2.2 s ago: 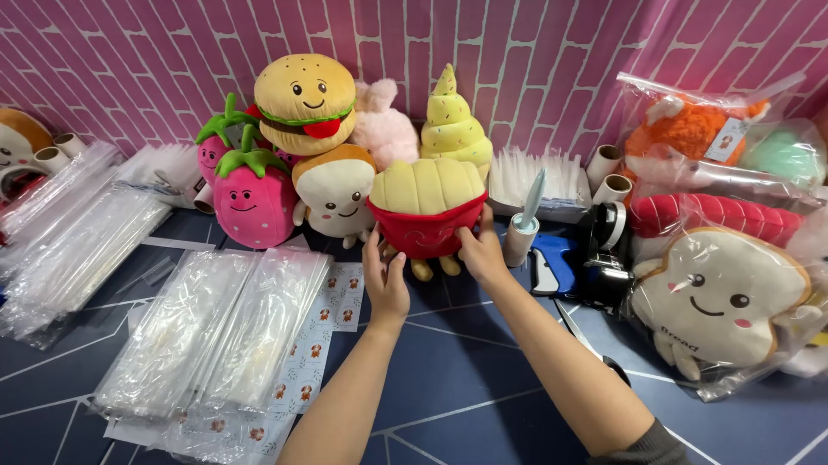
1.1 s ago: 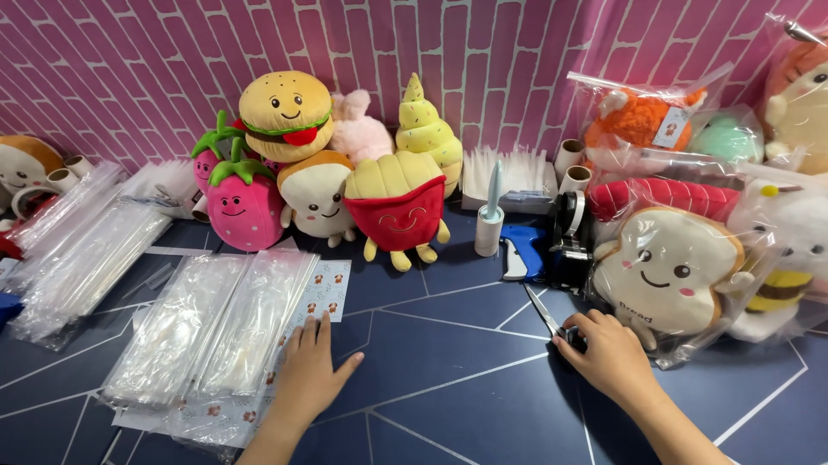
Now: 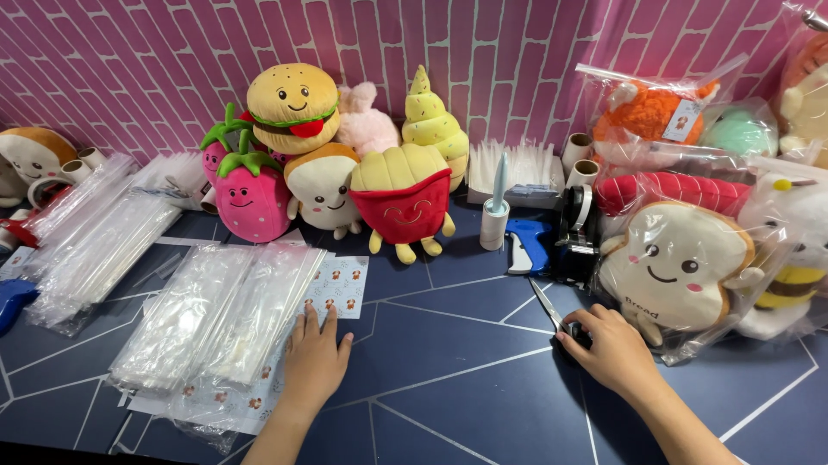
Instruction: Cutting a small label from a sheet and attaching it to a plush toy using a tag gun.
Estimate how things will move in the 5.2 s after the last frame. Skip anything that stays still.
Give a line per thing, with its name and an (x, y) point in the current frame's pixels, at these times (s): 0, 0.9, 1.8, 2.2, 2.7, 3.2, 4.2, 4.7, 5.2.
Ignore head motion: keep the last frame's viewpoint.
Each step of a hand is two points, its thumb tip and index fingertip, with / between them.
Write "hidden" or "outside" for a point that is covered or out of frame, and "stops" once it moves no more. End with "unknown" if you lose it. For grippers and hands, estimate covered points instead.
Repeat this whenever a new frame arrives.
black-handled scissors: (561, 323) (560, 323) (569, 337) (548, 337) (571, 296) (491, 304) (498, 307) (496, 291) (497, 288)
sheet of printed dog labels: (326, 305) (346, 331) (370, 359) (368, 341) (405, 238) (423, 271) (451, 297) stops
left hand: (349, 335)/(331, 306) (367, 342)/(346, 313) (364, 366)/(330, 307) (341, 325)/(340, 319) (371, 266)/(360, 232) (384, 280)/(382, 252) (414, 303)/(412, 271) stops
right hand: (560, 336)/(565, 331) (560, 338)/(564, 333) (585, 359)/(598, 360) (571, 355)/(575, 349) (583, 318)/(568, 306) (503, 343)/(503, 343) (489, 342)/(477, 317) stops

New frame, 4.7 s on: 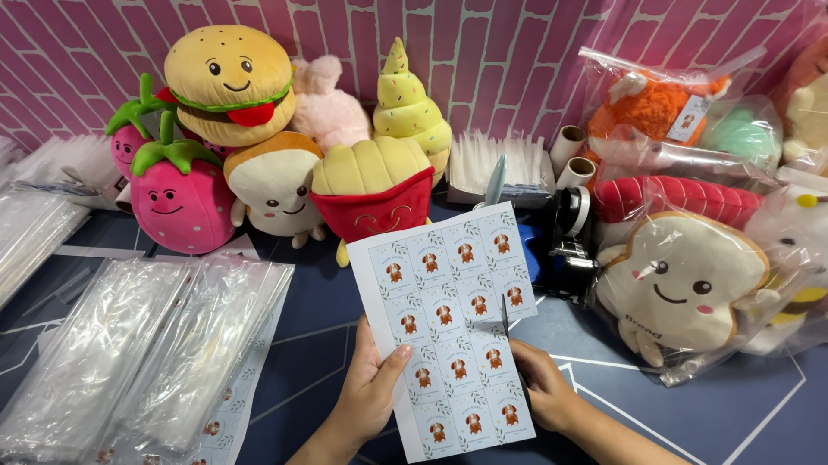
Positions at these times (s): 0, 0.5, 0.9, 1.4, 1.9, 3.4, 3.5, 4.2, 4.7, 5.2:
black-handled scissors: (507, 329) (505, 324) (504, 324) (504, 323) (502, 322) (498, 314) (498, 314) (500, 317) (512, 320) (511, 318)

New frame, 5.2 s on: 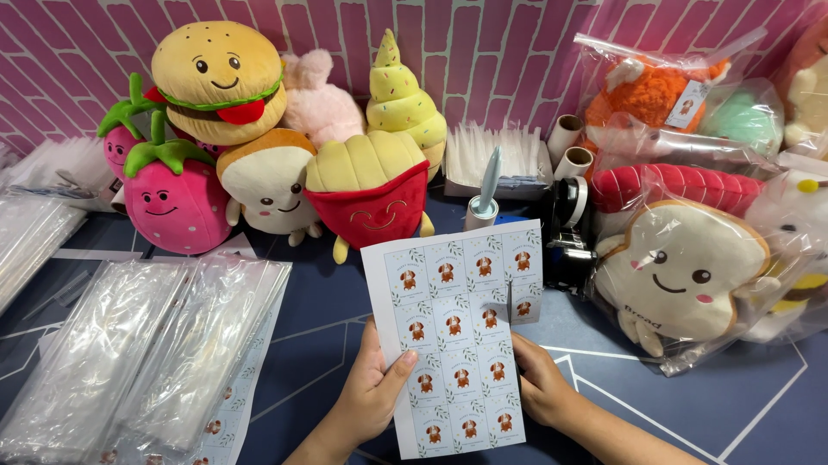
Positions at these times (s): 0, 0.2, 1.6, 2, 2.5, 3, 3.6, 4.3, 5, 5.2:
black-handled scissors: (510, 313) (510, 312) (507, 310) (516, 306) (513, 304) (510, 306) (499, 340) (553, 299) stops
sheet of printed dog labels: (452, 337) (452, 336) (451, 340) (459, 347) (457, 346) (456, 347) (399, 299) (424, 366) (436, 291) (414, 261)
left hand: (412, 352)/(405, 300) (413, 351)/(406, 301) (413, 353)/(407, 302) (419, 357)/(413, 304) (419, 356)/(414, 306) (415, 354)/(414, 307) (361, 325)/(344, 276) (384, 345)/(402, 315) (388, 320)/(383, 302) (358, 307)/(355, 279)
right hand: (493, 360)/(474, 337) (492, 361)/(475, 334) (493, 363)/(477, 344) (497, 362)/(481, 340) (496, 361)/(483, 342) (502, 365)/(482, 339) (491, 366)/(500, 371) (514, 327)/(535, 308) (530, 310)/(551, 311) (527, 309)/(538, 309)

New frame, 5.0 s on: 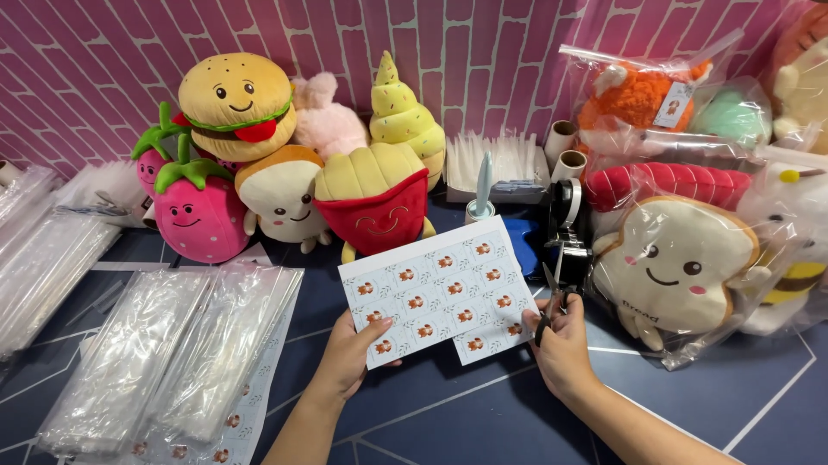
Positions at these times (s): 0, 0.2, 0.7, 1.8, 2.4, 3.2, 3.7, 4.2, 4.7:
black-handled scissors: (552, 297) (554, 296) (503, 354) (495, 356) stops
sheet of printed dog labels: (437, 292) (414, 263) (393, 250) (402, 265) stops
left hand: (391, 319)/(388, 303) (362, 306)/(360, 281) (329, 314)/(313, 274) (337, 319)/(328, 281) stops
right hand: (529, 309)/(550, 309) (525, 307)/(537, 307) (501, 392)/(501, 389) (488, 392)/(500, 394) (488, 391)/(503, 392) stops

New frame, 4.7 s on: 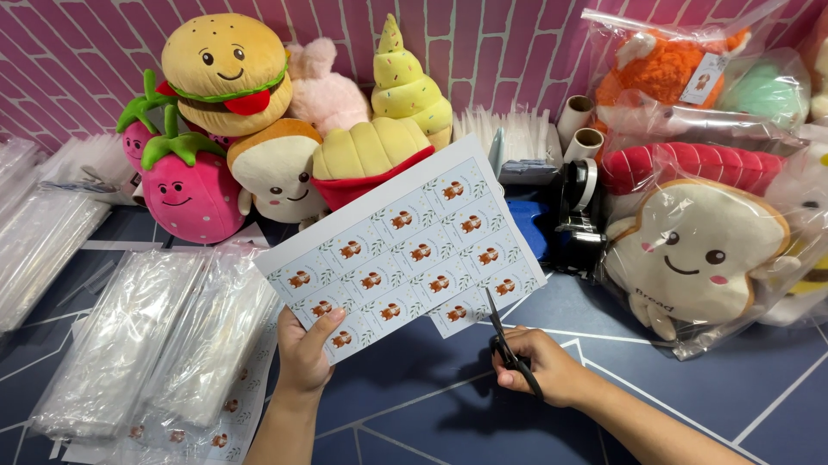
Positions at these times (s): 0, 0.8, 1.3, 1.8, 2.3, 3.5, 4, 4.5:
left hand: (337, 307)/(325, 264) (338, 307)/(330, 269) (340, 307)/(331, 266) (339, 306)/(330, 266) (338, 306)/(330, 269) (337, 306)/(328, 268) (337, 306)/(326, 267) (344, 309)/(340, 272)

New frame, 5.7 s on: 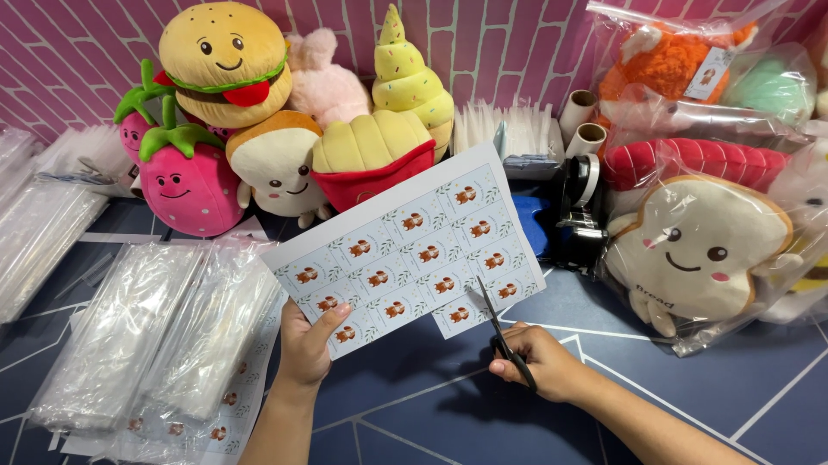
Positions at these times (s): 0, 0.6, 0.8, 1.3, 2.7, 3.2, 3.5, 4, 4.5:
sheet of printed dog labels: (408, 249) (407, 249) (407, 250) (417, 260) (420, 259) (416, 248) (394, 234) (357, 279) (308, 334)
left hand: (343, 304)/(339, 267) (343, 303)/(340, 267) (343, 303)/(338, 267) (354, 306)/(356, 272) (358, 306)/(360, 275) (347, 301)/(344, 264) (333, 293)/(326, 262) (310, 350)/(315, 332) (274, 394)/(277, 383)
right hand: (488, 365)/(517, 376) (486, 364)/(515, 376) (485, 363)/(516, 376) (490, 371)/(516, 373) (490, 366)/(513, 372) (491, 381)/(512, 377) (494, 383)/(512, 375) (494, 378)/(508, 373) (491, 373)/(505, 371)

